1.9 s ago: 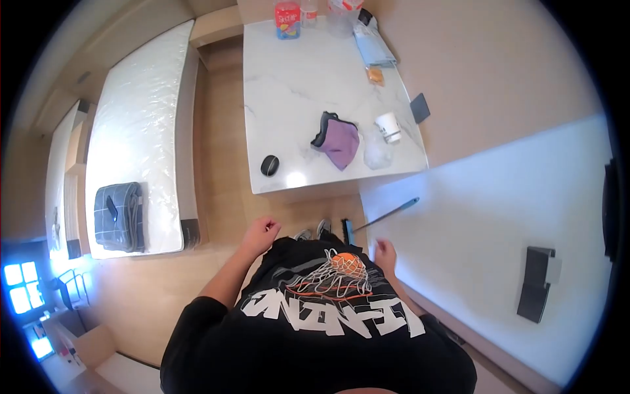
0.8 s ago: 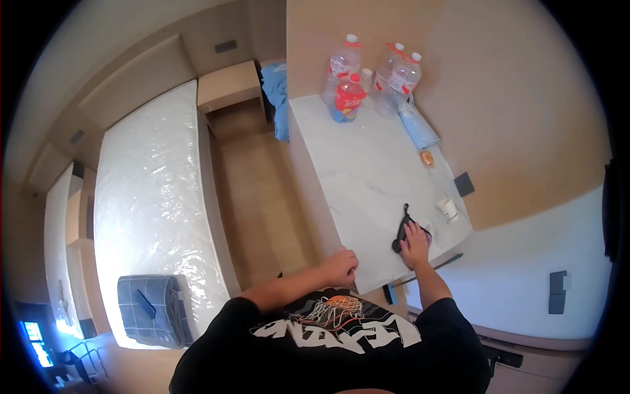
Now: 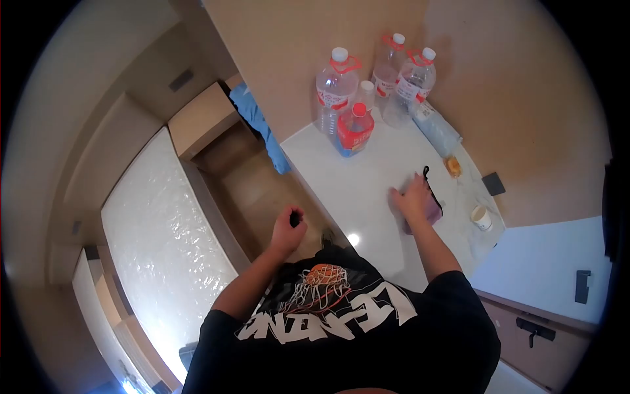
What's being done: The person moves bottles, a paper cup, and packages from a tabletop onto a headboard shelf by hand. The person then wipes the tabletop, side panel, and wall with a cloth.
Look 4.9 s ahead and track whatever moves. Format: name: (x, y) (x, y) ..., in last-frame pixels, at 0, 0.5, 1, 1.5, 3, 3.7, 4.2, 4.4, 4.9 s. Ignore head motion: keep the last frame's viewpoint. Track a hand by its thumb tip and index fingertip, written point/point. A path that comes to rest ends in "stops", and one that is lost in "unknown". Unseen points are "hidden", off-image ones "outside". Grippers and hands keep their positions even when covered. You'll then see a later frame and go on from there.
small black round case: (294, 219) (298, 151) (314, 158) hidden (181, 137) (189, 139) (186, 124) (186, 121) hidden
red-labelled iced tea bottle: (353, 130) (347, 138) (364, 169) stops
white paper cup: (481, 218) (481, 218) (481, 218) (488, 210) (261, 165) (224, 153) (195, 129) (201, 123) (208, 122)
left hand: (304, 221)/(301, 214) (307, 160)/(304, 153) (312, 162)/(320, 154) (327, 175)/(334, 166) (192, 145)/(191, 128) (197, 140)/(198, 140) (186, 127)/(186, 130) (192, 120)/(192, 123) (201, 118)/(200, 121)
right hand: (392, 189)/(416, 172) (331, 138)/(366, 126) (342, 175)/(393, 171) (481, 224)/(500, 217) (227, 167)/(248, 143) (212, 157)/(219, 126) (250, 146)/(254, 146) (226, 133)/(231, 134) (215, 125)/(220, 128)

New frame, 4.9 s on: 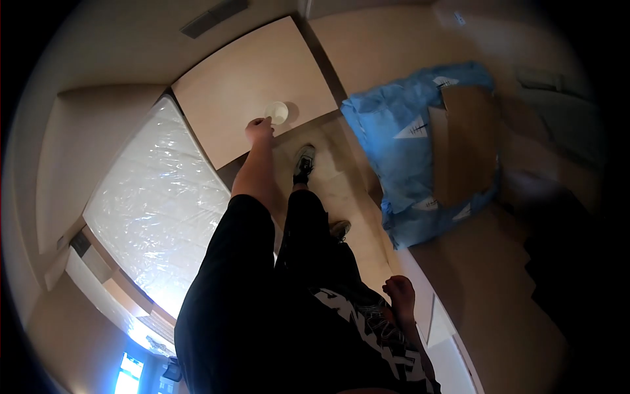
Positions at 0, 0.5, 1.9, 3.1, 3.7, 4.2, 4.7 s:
white paper cup: (276, 113) (332, 172) (342, 255) (130, 236) (129, 284) (226, 328) (422, 341)
left hand: (269, 118)/(267, 122) (299, 145)/(298, 152) (313, 193)/(311, 188) (168, 203)/(173, 198) (162, 230)/(165, 224) (220, 229)/(225, 221) (399, 283)/(396, 280)
right hand: (390, 284)/(392, 280) (442, 332)/(441, 333) (421, 376)/(446, 379) unknown

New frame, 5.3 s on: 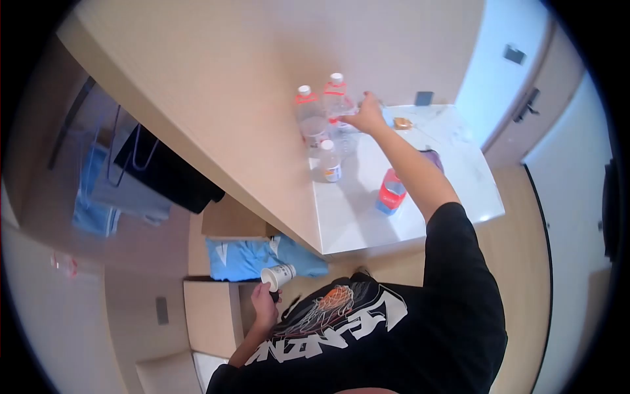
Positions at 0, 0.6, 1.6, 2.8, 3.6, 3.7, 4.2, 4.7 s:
small black round case: (275, 295) (289, 308) hidden hidden hidden hidden hidden hidden
white paper cup: (278, 276) (284, 290) (222, 376) (179, 368) (186, 387) (186, 387) (184, 383) (192, 350)
large clear water bottle: (339, 105) (378, 80) (96, 330) (71, 295) (73, 290) stops
left hand: (272, 287)/(272, 283) (277, 299)/(281, 295) (223, 384)/(225, 380) (181, 376)/(184, 372) (187, 393)/(190, 391) outside/(190, 391) (184, 390)/(187, 387) (189, 358)/(194, 357)
right hand: (341, 120)/(366, 94) (366, 84)/(388, 50) (97, 330)/(76, 311) (79, 298)/(74, 286) (88, 300)/(82, 274) (87, 299)/(81, 273) (103, 305)/(94, 280) (280, 315)/(284, 306)

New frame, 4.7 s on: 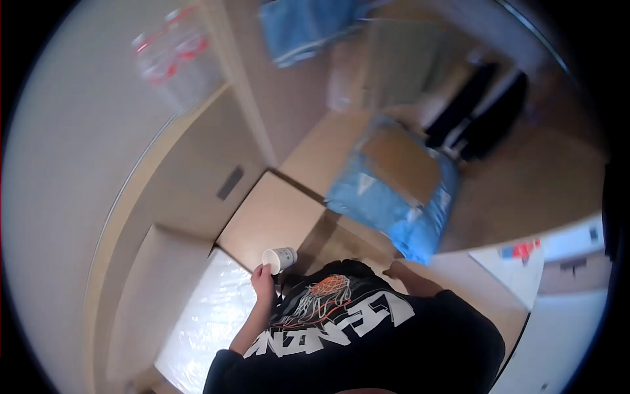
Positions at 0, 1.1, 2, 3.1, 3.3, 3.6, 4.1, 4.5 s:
white paper cup: (279, 259) (427, 265) (395, 284) (280, 309) (269, 315) (262, 304) (259, 302) (259, 308)
large clear water bottle: hidden (527, 175) (559, 179) (171, 134) (140, 113) (134, 110) (129, 107) (135, 100)
left hand: (267, 266)/(272, 267) (423, 270)/(420, 269) (391, 291)/(388, 289) (274, 319)/(275, 315) (265, 324)/(265, 320) (265, 315)/(260, 312) (261, 313)/(254, 309) (262, 317)/(257, 314)
right hand: (379, 273)/(382, 267) (519, 200)/(525, 203) (563, 175)/(572, 173) (146, 156)/(137, 103) (117, 126)/(116, 79) (115, 113)/(120, 75) (141, 144)/(131, 140) (157, 147)/(148, 139)

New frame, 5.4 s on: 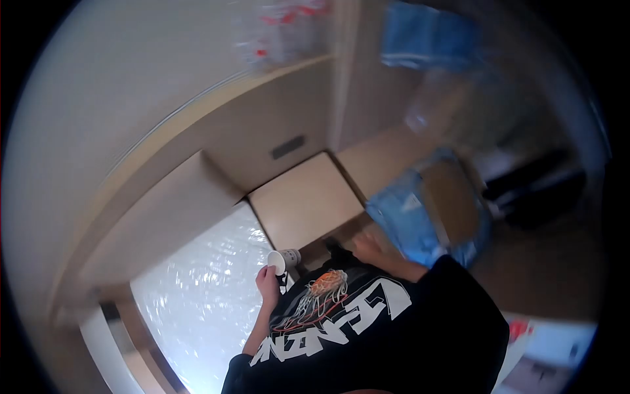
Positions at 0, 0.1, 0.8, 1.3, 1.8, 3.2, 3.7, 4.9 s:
red-labelled iced tea bottle: (519, 329) (519, 329) (519, 329) (519, 329) (525, 316) (219, 80) (217, 57) (220, 59)
white paper cup: (282, 261) (300, 258) (413, 290) (416, 307) (460, 316) (257, 274) (262, 246) (230, 255)
small white-capped drink bottle: (515, 262) (515, 262) (515, 262) (513, 263) (510, 318) (199, 81) (193, 69) (189, 84)
left hand: (271, 267)/(276, 267) (286, 258)/(290, 261) (388, 291)/(393, 282) (388, 309)/(392, 301) (437, 309)/(437, 308) (256, 282)/(262, 280) (261, 262)/(265, 259) (229, 267)/(234, 265)
right hand: (355, 251)/(356, 243) (394, 286)/(397, 287) (498, 289)/(507, 294) (517, 270)/(526, 271) (524, 317)/(531, 310) (185, 66)/(211, 57) (179, 65)/(200, 43) (219, 91)/(211, 78)

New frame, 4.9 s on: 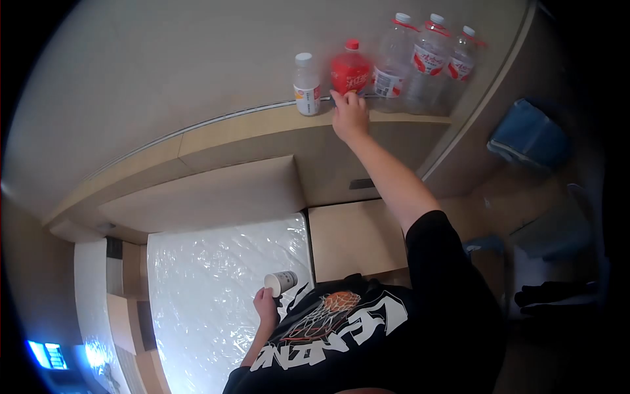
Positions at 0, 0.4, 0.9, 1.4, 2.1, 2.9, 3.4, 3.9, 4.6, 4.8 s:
small black round case: hidden hidden hidden hidden (289, 256) (273, 287) (279, 282) (260, 186) (264, 118) (263, 118)
white paper cup: (280, 283) (281, 280) (283, 283) (277, 290) (293, 233) (294, 96) (300, 93) stops
small white-capped drink bottle: (306, 85) (306, 85) (306, 82) (324, 78) stops
left hand: (269, 288)/(274, 287) (271, 286)/(276, 285) (272, 289)/(277, 288) (268, 295)/(273, 295) (280, 238)/(287, 240) (258, 276)/(273, 276) (266, 270)/(280, 272) (264, 189)/(263, 180) (314, 105)/(287, 91) (308, 101)/(280, 89)
right hand: (337, 110)/(334, 91) (343, 101)/(338, 85) (301, 107)/(315, 108) (316, 99)/(323, 102) (305, 242)/(294, 213) (290, 116)/(302, 105) (280, 119)/(289, 107) (330, 204)/(330, 196) (412, 366)/(419, 366) (407, 360)/(414, 359)

